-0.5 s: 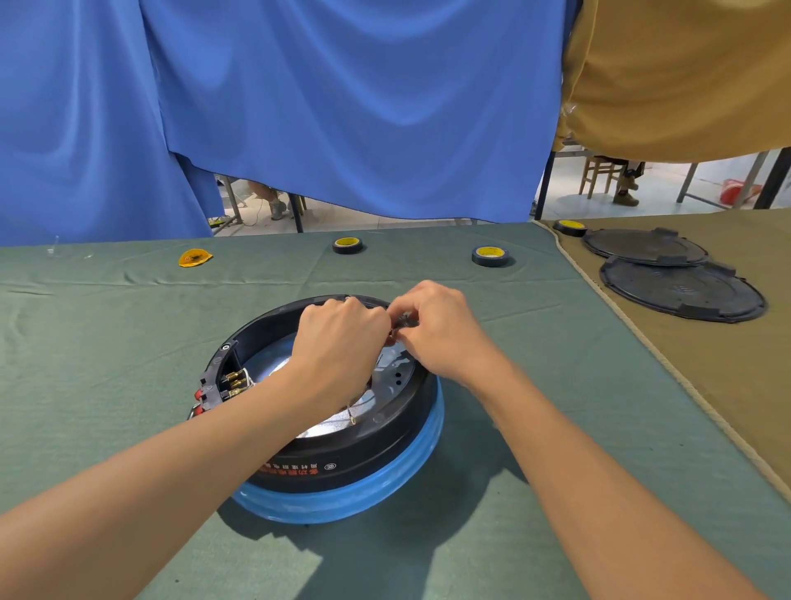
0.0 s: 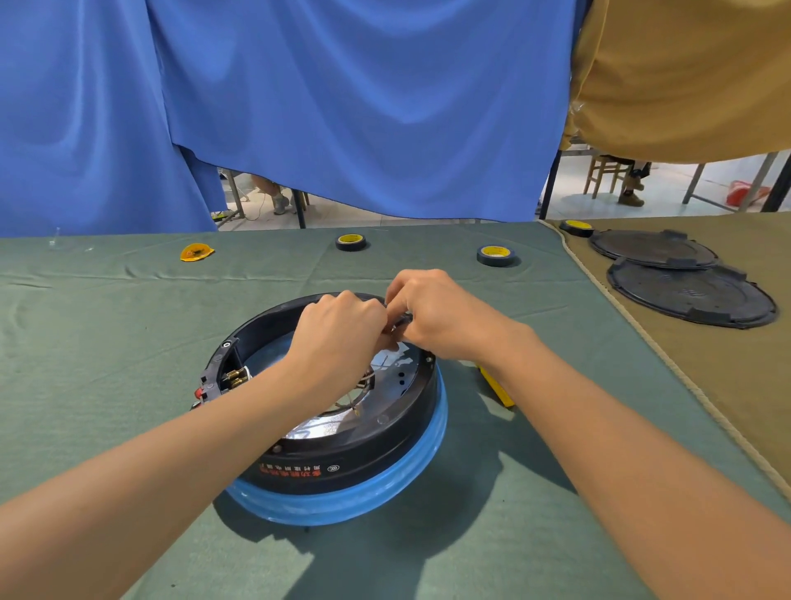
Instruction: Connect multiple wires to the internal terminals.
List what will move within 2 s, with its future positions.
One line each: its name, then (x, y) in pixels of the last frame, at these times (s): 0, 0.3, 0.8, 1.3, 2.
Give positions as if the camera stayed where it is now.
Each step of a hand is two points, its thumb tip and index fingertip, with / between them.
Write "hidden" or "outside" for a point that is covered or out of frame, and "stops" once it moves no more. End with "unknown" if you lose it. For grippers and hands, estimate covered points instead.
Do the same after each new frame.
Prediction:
bundle of thin colored wires: (387, 334) (376, 336) (380, 333) (384, 332) (330, 317)
left hand: (394, 333)/(367, 318) (376, 338)/(366, 333) (372, 328)/(363, 337) (380, 322)/(375, 324) (312, 337)/(235, 309)
right hand: (402, 326)/(375, 330) (390, 331)/(379, 336) (406, 304)/(401, 277) (397, 317)/(396, 304) (388, 302)/(402, 294)

